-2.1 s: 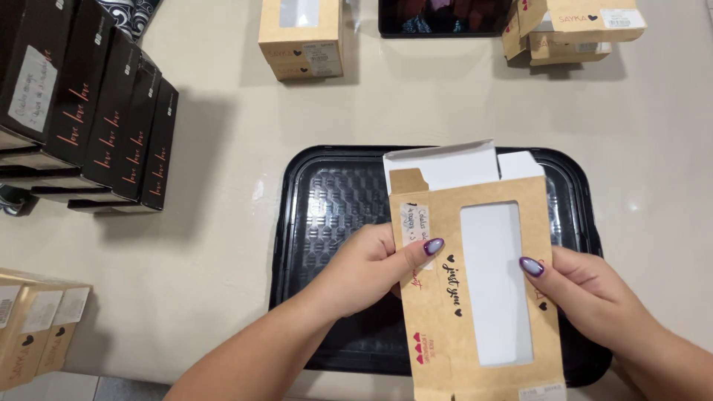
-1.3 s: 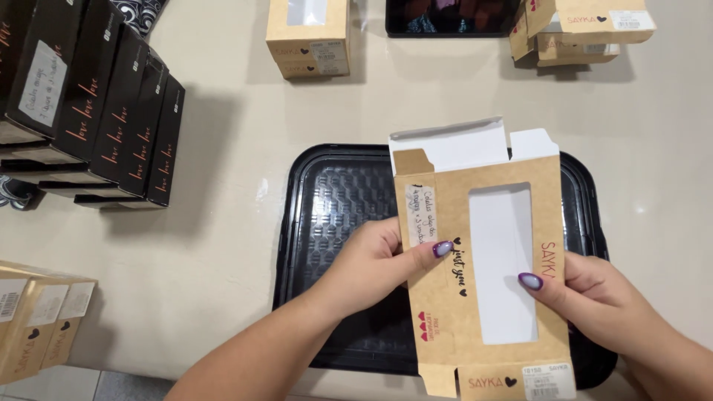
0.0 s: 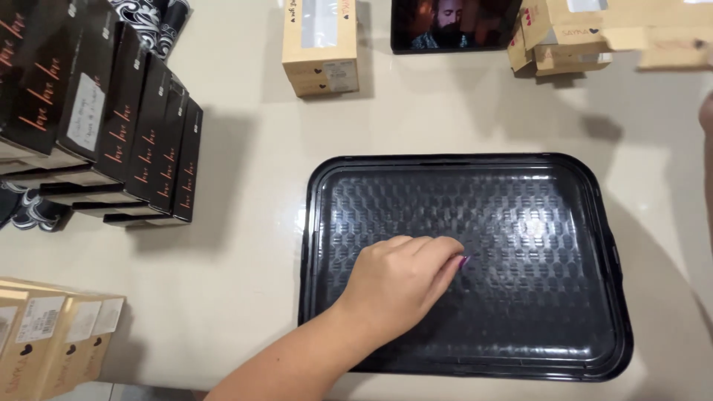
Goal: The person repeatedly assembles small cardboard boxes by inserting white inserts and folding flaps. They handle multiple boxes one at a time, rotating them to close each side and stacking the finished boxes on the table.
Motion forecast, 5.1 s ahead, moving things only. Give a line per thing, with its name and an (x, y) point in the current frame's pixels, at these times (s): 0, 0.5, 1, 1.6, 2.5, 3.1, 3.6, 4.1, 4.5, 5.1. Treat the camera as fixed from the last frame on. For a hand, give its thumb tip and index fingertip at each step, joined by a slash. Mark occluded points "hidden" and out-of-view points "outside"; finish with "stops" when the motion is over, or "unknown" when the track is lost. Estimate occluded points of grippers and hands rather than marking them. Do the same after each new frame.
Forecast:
kraft window box with handwritten label: (320, 31) (320, 31) (320, 31) (312, 57) (490, 219) (546, 194) (539, 198) (537, 212) (553, 211) (552, 218)
left hand: (457, 259)/(454, 255) (453, 247)/(438, 259) (442, 260)/(434, 276) (445, 247)/(427, 267) (426, 212)/(398, 155) (435, 226)/(435, 174) (425, 229)/(428, 178) (418, 240)/(425, 184) (432, 250)/(437, 197) (437, 260)/(449, 207)

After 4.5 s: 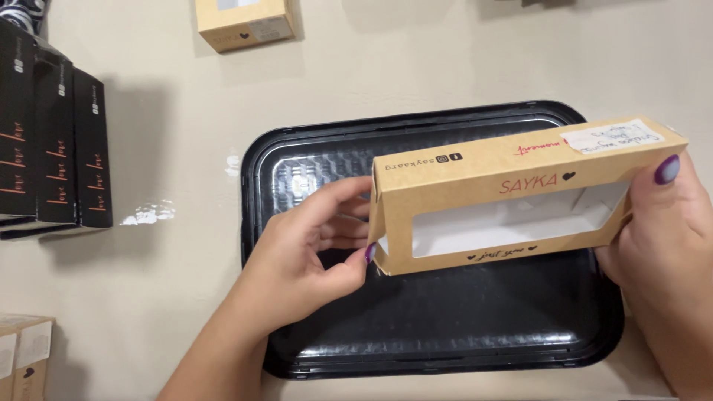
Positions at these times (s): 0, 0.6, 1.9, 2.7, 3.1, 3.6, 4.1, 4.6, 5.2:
kraft window box with handwritten label: (518, 198) (517, 207) (487, 216) (513, 210) (517, 209) (517, 217) (521, 219) (504, 236) (487, 255)
left hand: (370, 253)/(374, 185) (374, 269)/(389, 198) (350, 233)/(337, 167) (383, 262)/(388, 195) (378, 266)/(400, 211) (375, 254)/(340, 195) (373, 234)/(366, 179) (377, 253)/(388, 204) (316, 249)/(339, 228)
right hand: (662, 160)/(619, 123) (662, 156)/(613, 133) (614, 170)/(566, 140) (645, 162)/(588, 109) (650, 155)/(600, 110) (649, 148)/(588, 119) (673, 172)/(588, 127) (630, 171)/(570, 153) (600, 157)/(547, 160)

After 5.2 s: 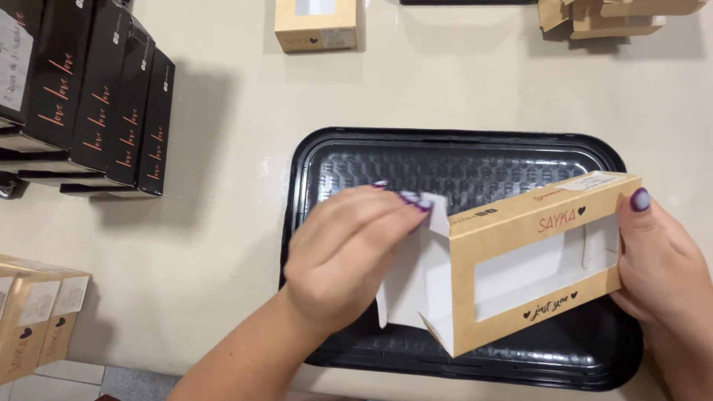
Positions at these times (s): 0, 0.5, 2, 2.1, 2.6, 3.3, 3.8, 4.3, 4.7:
kraft window box with handwritten label: (533, 262) (538, 260) (558, 208) (543, 209) (501, 239) (494, 229) (507, 234) (504, 234) (490, 227)
left hand: (400, 225)/(417, 212) (418, 231)/(442, 227) (458, 296)/(413, 236) (442, 247)/(418, 219) (459, 246)/(476, 228) (428, 219)/(450, 207) (432, 223)/(453, 208) (431, 221)/(452, 210) (431, 217)/(452, 208)
right hand: (640, 189)/(584, 190) (646, 194)/(595, 186) (700, 187)/(636, 140) (669, 194)/(647, 179) (594, 339)/(583, 305) (575, 307)/(634, 278) (588, 302)/(647, 290) (590, 296)/(644, 280) (576, 296)/(619, 280)

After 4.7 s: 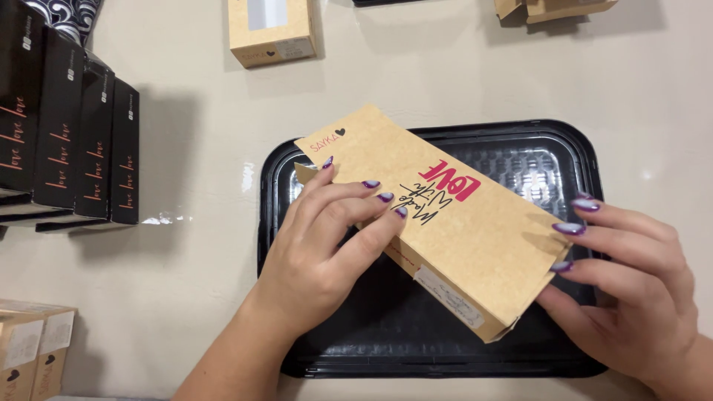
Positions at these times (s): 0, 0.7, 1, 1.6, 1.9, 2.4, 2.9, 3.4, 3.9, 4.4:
kraft window box with handwritten label: (441, 225) (425, 214) (441, 217) (478, 250) (428, 223) (438, 229) (447, 235) (426, 222) (439, 233) (434, 229)
left hand: (377, 222)/(395, 212) (360, 206)/(373, 195) (368, 217)/(384, 207) (409, 254)/(426, 244) (382, 234)/(400, 218) (385, 238)/(399, 229) (415, 250)/(417, 257) (395, 228)/(408, 229) (417, 245)/(427, 246) (430, 250)/(435, 249)
right hand: (537, 284)/(572, 265) (556, 326)/(541, 290) (544, 302)/(535, 275) (576, 335)/(563, 322) (537, 325)/(536, 278) (576, 238)/(587, 241) (565, 234)/(562, 251) (552, 293)/(568, 277) (525, 355)/(546, 309) (523, 310)/(549, 329)

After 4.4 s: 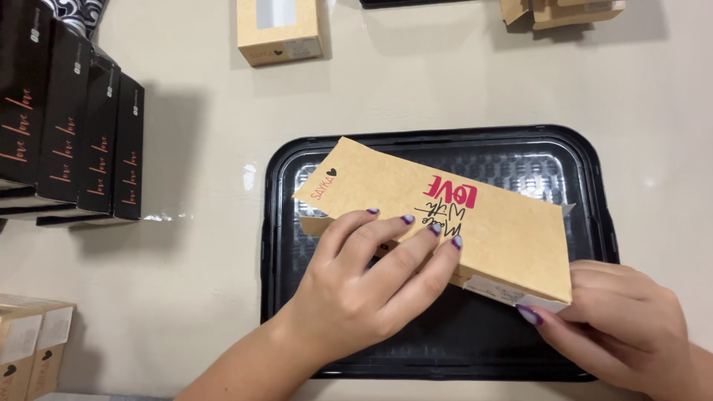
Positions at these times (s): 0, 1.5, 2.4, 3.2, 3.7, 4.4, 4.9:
kraft window box with handwritten label: (443, 228) (468, 285) (510, 148) (438, 259) (450, 224) (678, 55) hidden
left hand: (441, 249)/(447, 248) (433, 294)/(430, 294) (391, 281)/(253, 207) (388, 203)/(407, 212) (414, 247)/(418, 255) (398, 236)/(411, 236) (385, 212)/(373, 217)
right hand: (530, 311)/(555, 330) (586, 291)/(551, 262) (616, 230)/(617, 224) (513, 277)/(515, 291) (509, 280)/(485, 256) outside unknown

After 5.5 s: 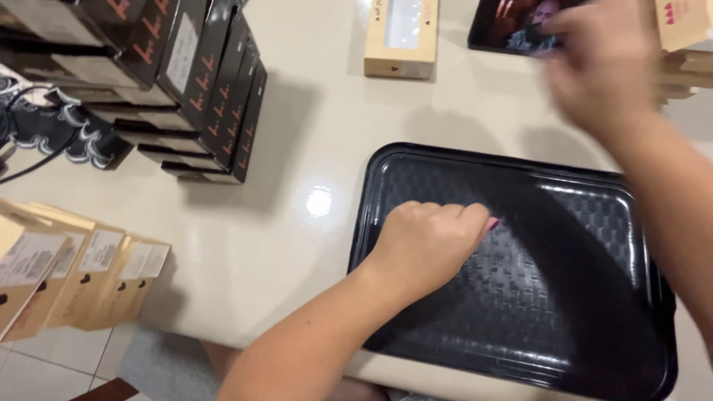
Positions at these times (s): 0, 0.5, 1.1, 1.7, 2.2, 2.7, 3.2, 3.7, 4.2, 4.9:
kraft window box: (402, 29) (401, 47) (525, 231) (581, 203) (605, 215) (636, 205) (632, 200) (628, 207) (629, 209) (613, 227)
left hand: (495, 219)/(461, 235) (452, 170)/(429, 189) (465, 174)/(458, 155) (476, 181)/(471, 177) (504, 228)/(485, 190) (504, 233)/(501, 195) (499, 226)/(499, 190) (501, 229)/(506, 202) (510, 216)/(487, 151) (513, 218)/(522, 194)
right hand: (551, 49)/(559, 25) (410, 74)/(418, 52) (604, 285)/(594, 273) (671, 230)/(643, 198) (687, 222)/(674, 190) outside/(710, 177) outside/(707, 167) outside/(702, 186) outside/(685, 187) (698, 209)/(663, 193)

